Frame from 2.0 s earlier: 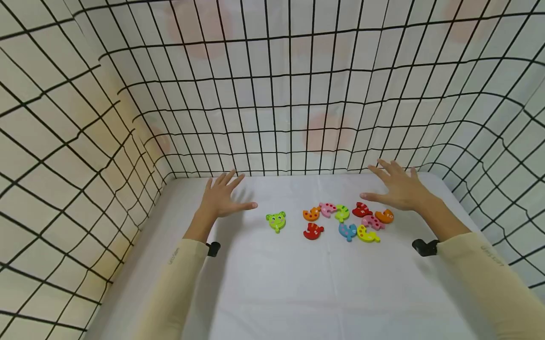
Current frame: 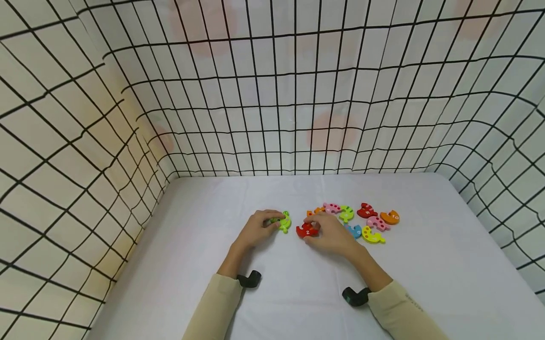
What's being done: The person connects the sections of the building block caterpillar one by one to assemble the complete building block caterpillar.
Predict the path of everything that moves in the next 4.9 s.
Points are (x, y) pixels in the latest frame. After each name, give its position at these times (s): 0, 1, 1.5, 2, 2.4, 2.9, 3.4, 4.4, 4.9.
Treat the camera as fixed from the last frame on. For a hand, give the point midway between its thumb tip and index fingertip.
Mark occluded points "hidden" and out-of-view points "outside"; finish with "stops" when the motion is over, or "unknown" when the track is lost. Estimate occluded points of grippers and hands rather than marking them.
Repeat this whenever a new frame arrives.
red caterpillar block: (307, 230) (291, 231) (289, 233) (289, 231) (288, 229) stops
orange spotted caterpillar block: (314, 212) (314, 212) (314, 212) (313, 217) (316, 226) (317, 226) (309, 229) (297, 231) (294, 234)
right hand: (308, 230) (292, 234) (296, 225) (313, 221) (317, 229) (318, 225) (309, 229) (299, 233) (316, 218)

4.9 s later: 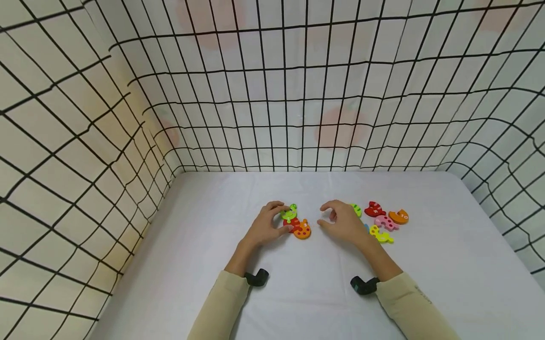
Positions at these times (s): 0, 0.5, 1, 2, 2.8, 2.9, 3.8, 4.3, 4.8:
pink spotted caterpillar block: (339, 208) (337, 210) (330, 212) (328, 218) (310, 220) (309, 221) stops
right hand: (323, 216) (340, 210) (332, 214) (329, 219) (310, 222) (308, 223) (314, 223) (346, 211) (355, 212)

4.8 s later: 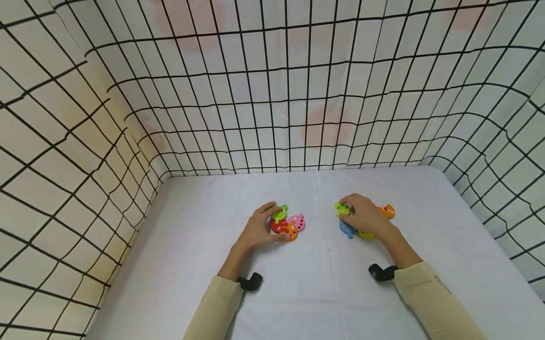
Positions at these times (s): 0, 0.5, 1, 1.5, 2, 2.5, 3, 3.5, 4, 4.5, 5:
green striped caterpillar block: (342, 209) (339, 209) (333, 209) (317, 210) (306, 214) stops
right hand: (343, 210) (339, 211) (333, 211) (317, 212) (307, 216) (305, 220) (314, 216) (339, 220) (350, 227) (350, 225) (347, 220)

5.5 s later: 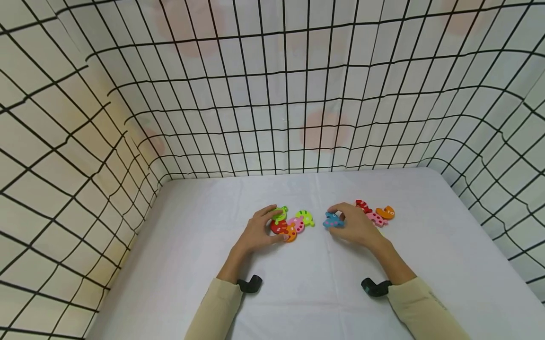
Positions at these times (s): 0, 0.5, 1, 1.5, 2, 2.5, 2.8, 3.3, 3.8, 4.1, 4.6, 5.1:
blue caterpillar block: (333, 221) (320, 223) (315, 222) stops
yellow spotted caterpillar block: (368, 232) (368, 232) (368, 232) (368, 232) (368, 230) (368, 229) (371, 231) (372, 232) (374, 233) (372, 232) (346, 225) (328, 227)
right hand: (332, 221) (319, 222) (315, 222) (315, 225) (337, 219) (366, 225) (369, 231) (373, 233) (373, 234) (371, 231) (346, 224) (329, 226)

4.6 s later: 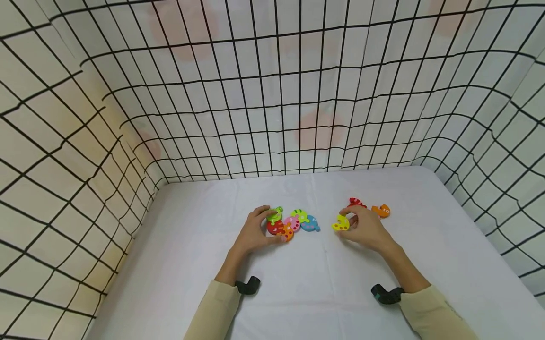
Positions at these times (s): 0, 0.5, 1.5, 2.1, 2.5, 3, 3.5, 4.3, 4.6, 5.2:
yellow spotted caterpillar block: (341, 224) (324, 227) (319, 226) stops
red striped caterpillar block: (356, 203) (356, 203) (356, 203) (356, 203) (355, 206) (351, 206) (347, 207) (328, 216) stops
right hand: (342, 223) (325, 226) (322, 226) (350, 211) (356, 208) (353, 207) (348, 209) (330, 218) (329, 220) (327, 222)

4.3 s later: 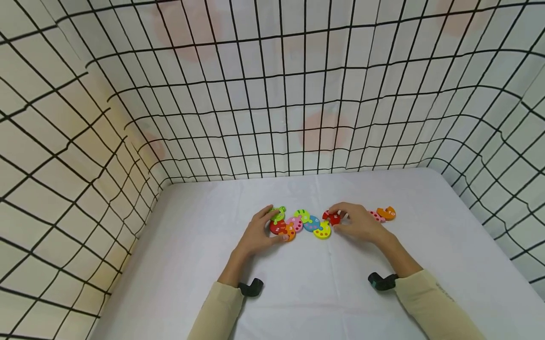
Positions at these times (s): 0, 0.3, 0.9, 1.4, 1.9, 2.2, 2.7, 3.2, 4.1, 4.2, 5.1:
pink dotted caterpillar block: (376, 216) (376, 216) (376, 216) (376, 216) (373, 217) (373, 218) (365, 219) (360, 219) (355, 217) (351, 216) (337, 212)
right hand: (335, 220) (333, 222) (331, 223) (336, 221) (369, 215) (375, 218) (371, 221) (363, 221) (355, 218) (352, 217) (339, 213)

